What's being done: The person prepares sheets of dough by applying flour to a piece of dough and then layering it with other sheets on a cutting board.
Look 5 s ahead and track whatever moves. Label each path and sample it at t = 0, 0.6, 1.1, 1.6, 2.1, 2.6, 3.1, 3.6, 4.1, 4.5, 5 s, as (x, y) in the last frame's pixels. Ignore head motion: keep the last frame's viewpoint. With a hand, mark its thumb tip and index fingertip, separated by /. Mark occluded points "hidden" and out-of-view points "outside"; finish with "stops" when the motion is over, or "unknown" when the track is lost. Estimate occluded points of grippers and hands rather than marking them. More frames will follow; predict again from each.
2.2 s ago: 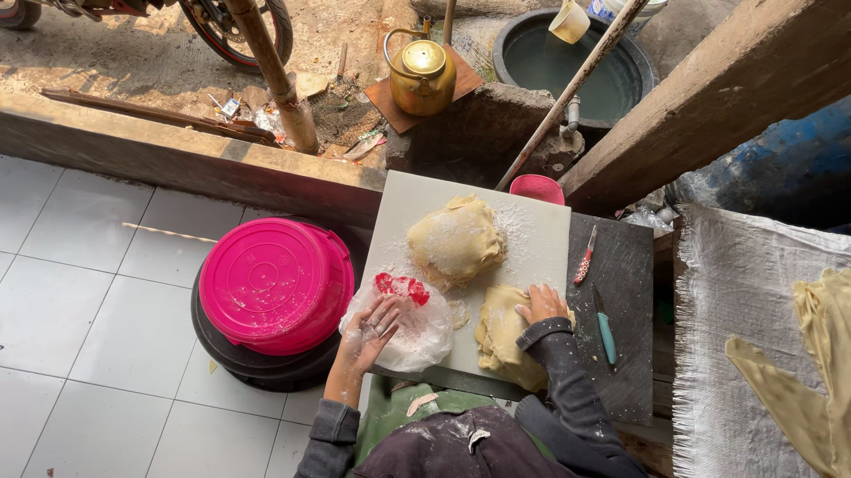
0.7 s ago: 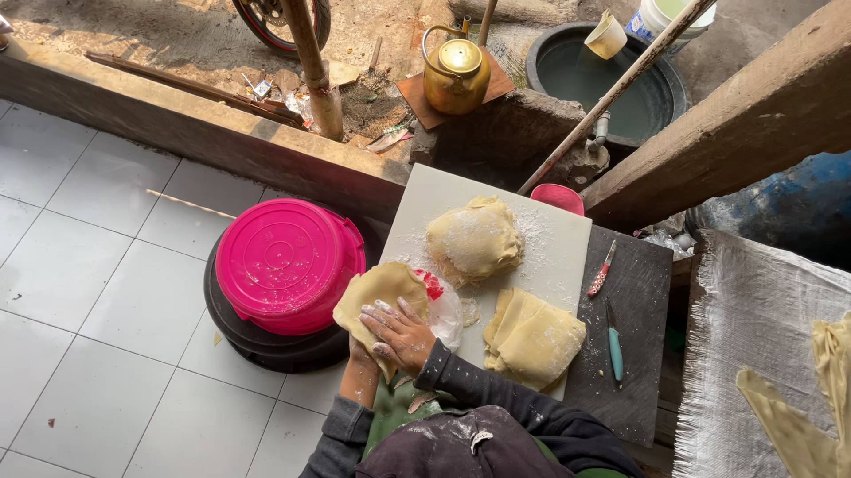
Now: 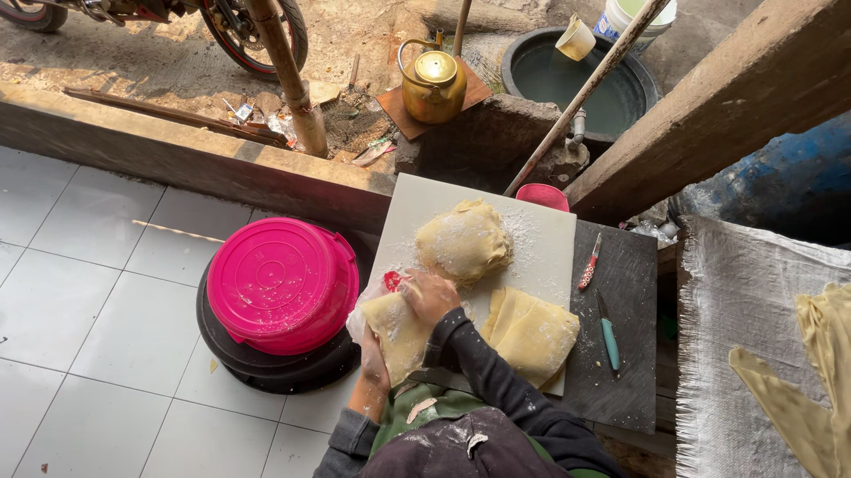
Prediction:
pale yellow dough sheet: (395, 332) (367, 333) (379, 335) (391, 325) (470, 222) (475, 231) stops
pale yellow dough sheet: (535, 339) (535, 339) (535, 339) (535, 339) (535, 339) (535, 339) (535, 339) (528, 316) (534, 318) (494, 310) (361, 299)
left hand: (368, 316)/(400, 302) (372, 319)/(394, 308) (366, 364)/(367, 343) (373, 312)/(394, 312) (396, 285)/(415, 279) (383, 304)/(399, 297) (399, 306)/(416, 301) (400, 307)/(419, 304) (408, 311)/(427, 308) (434, 324)/(454, 329) (308, 310)/(344, 289)
right hand: (403, 287)/(404, 278) (350, 377)/(341, 370) (407, 291)/(408, 277) (421, 282)/(417, 262) (500, 237)/(503, 220) (524, 261)/(535, 237) (536, 313)/(548, 296) (541, 326)/(558, 307) (544, 333)/(570, 333) (484, 341)/(493, 330) (411, 317)/(409, 310)

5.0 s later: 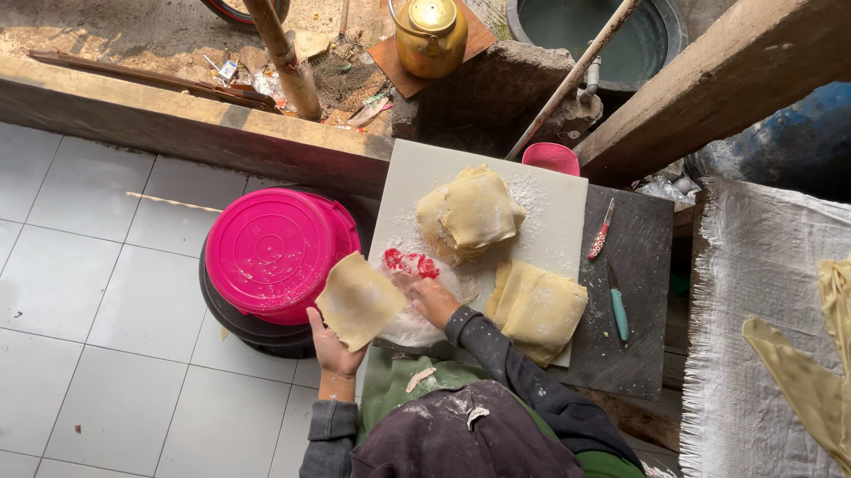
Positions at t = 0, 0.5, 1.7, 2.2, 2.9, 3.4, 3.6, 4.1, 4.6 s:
pale yellow dough sheet: (359, 300) (361, 293) (411, 302) (406, 303) (483, 206) stops
pale yellow dough sheet: (544, 309) (544, 309) (544, 309) (544, 309) (544, 309) (540, 309) (538, 310) (501, 322) (443, 315)
left hand: (307, 306)/(343, 281) (343, 299)/(368, 281) (381, 289)/(409, 271) (372, 287)/(401, 268) (382, 296)/(401, 280) (401, 299)/(422, 288) (405, 300)/(424, 289) (426, 308)/(443, 300) (383, 297)/(428, 288)
right hand: (417, 302)/(414, 294) (380, 321)/(370, 298) (371, 342)/(361, 310) (434, 276)/(430, 271) (554, 286)/(565, 270) (557, 300)/(575, 283) (553, 306)/(562, 282) (515, 340)/(517, 318) (481, 314)/(502, 284)

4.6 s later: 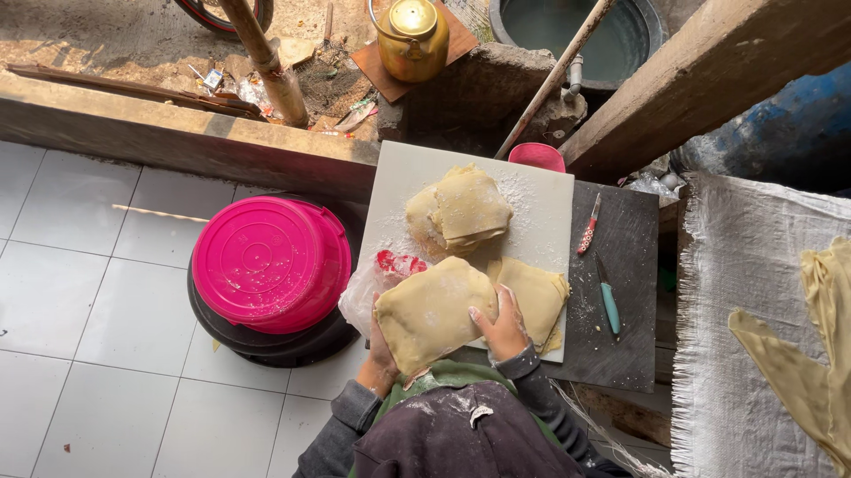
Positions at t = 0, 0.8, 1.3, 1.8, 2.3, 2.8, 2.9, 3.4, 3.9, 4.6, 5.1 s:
pale yellow dough sheet: (433, 312) (477, 297) (474, 299) (471, 294) (480, 281) (474, 294) (470, 298) (409, 313) (335, 308) (360, 294) (388, 292)
pale yellow dough sheet: hidden hidden (492, 305) (514, 294) (515, 284) (502, 298) (504, 301) (525, 303) stops
left hand: (375, 296)/(420, 286) (479, 308)/(472, 275) (461, 299)/(461, 296) (471, 297)/(464, 290) (490, 297)/(488, 289) (480, 304)/(469, 286) (469, 301)/(467, 288) (373, 292)/(401, 273) (301, 311)/(328, 281) (337, 302)/(362, 275) (360, 294)/(390, 275)
right hand: (473, 311)/(494, 280) (488, 312)/(489, 308) (511, 304)/(507, 302) (510, 297)/(523, 284) (491, 324)/(501, 291) (495, 304)/(491, 300) (503, 303)/(498, 296) (539, 295)/(547, 285) (401, 313)/(396, 309) (357, 322)/(346, 287) (407, 273)/(397, 252)

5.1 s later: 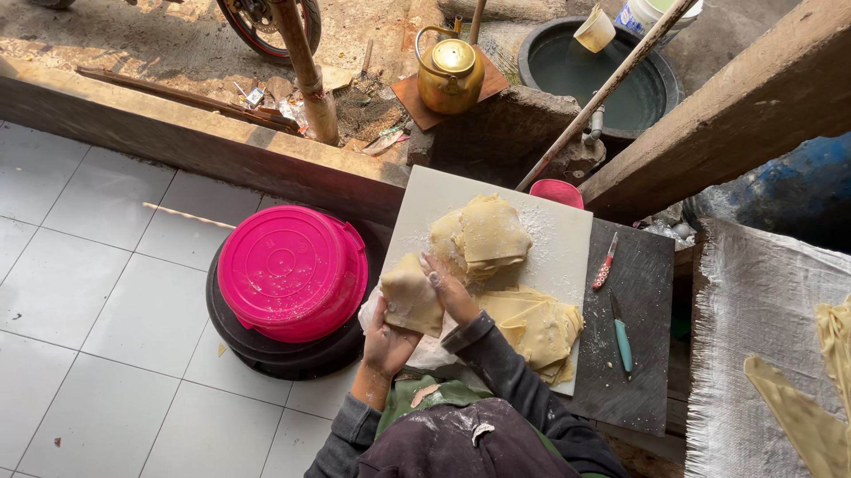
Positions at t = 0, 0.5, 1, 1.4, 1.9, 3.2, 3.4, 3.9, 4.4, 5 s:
pale yellow dough sheet: (411, 295) (408, 321) (366, 325) (391, 318) (424, 325) (488, 221) stops
pale yellow dough sheet: (543, 329) (543, 329) (543, 329) (543, 329) (543, 329) (543, 329) (543, 329) (543, 329) (540, 305) (467, 302)
left hand: (380, 298)/(410, 283) (392, 299)/(411, 284) (395, 321)/(395, 293) (402, 348)/(395, 325) (405, 317)/(422, 312) (480, 220)/(461, 220) (473, 226)/(458, 226) (451, 240)/(442, 232) (423, 307)/(426, 294) (410, 314)/(417, 301)
right hand: (426, 283)/(417, 263) (408, 316)/(394, 301) (426, 329)/(426, 330) (392, 316)/(386, 287) (439, 292)/(440, 286) (508, 212)/(518, 206) (522, 221)/(528, 211) (513, 307)/(517, 286) (499, 323)/(519, 297) (491, 312)/(483, 295)

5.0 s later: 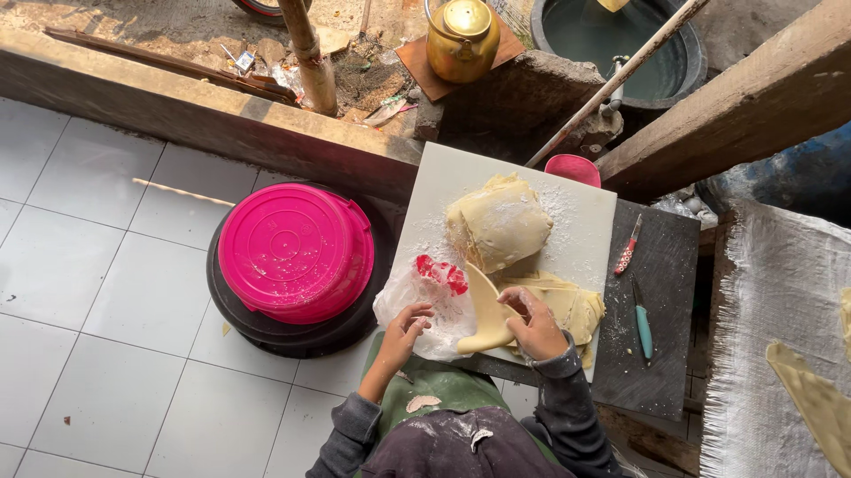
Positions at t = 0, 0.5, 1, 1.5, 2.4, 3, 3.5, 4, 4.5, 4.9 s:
pale yellow dough sheet: (487, 313) (368, 357) (371, 330) (404, 324) (420, 299) (436, 318) (426, 310) (497, 211) stops
pale yellow dough sheet: hidden (535, 317) (535, 317) (535, 317) (535, 317) (535, 317) (535, 317) (535, 317) (526, 315) (513, 349)
left hand: (422, 319)/(429, 304) (361, 328)/(388, 312) (367, 301)/(366, 276) (406, 317)/(417, 298) (393, 292)/(421, 273) (400, 301)/(437, 289) (410, 269)/(453, 277) (428, 306)/(446, 297) (449, 321)/(467, 313) (471, 335)/(475, 315)
right hand: (510, 320)/(502, 302) (427, 323)/(419, 305) (437, 305)/(434, 297) (400, 313)/(395, 281) (402, 343)/(402, 322) (413, 349)/(402, 316) (459, 275)/(458, 261) (550, 279)/(560, 261) (539, 307)/(546, 297) (515, 360)/(511, 340)

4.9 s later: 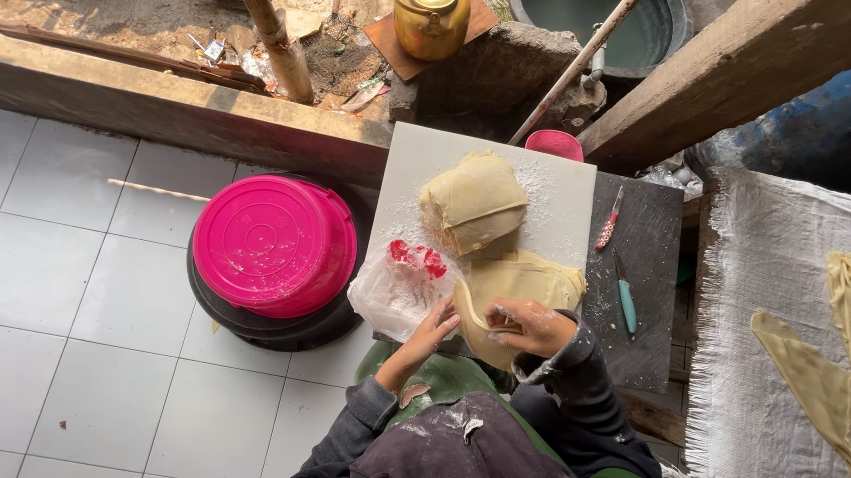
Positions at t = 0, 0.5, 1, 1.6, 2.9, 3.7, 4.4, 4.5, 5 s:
pale yellow dough sheet: (481, 327) (437, 310) (437, 307) (438, 291) (309, 263) (316, 313) (326, 299) (325, 297) (353, 294)
pale yellow dough sheet: hidden hidden hidden (456, 290) (537, 276) (531, 294) stops
left hand: (454, 317)/(458, 297) (426, 304)/(435, 300) (443, 306)/(446, 305) (445, 297)/(447, 299) (297, 294)/(318, 274) (330, 298)/(345, 279) (333, 284)/(346, 266) (319, 285)/(342, 265) (339, 286)/(368, 265)
right hand: (495, 338)/(491, 319) (461, 299)/(464, 275) (448, 313)/(448, 295) (459, 290)/(451, 290) (536, 285)/(540, 272) (399, 306)/(393, 291) (418, 296)/(412, 291) (417, 291)/(409, 276) (352, 321)/(344, 279)

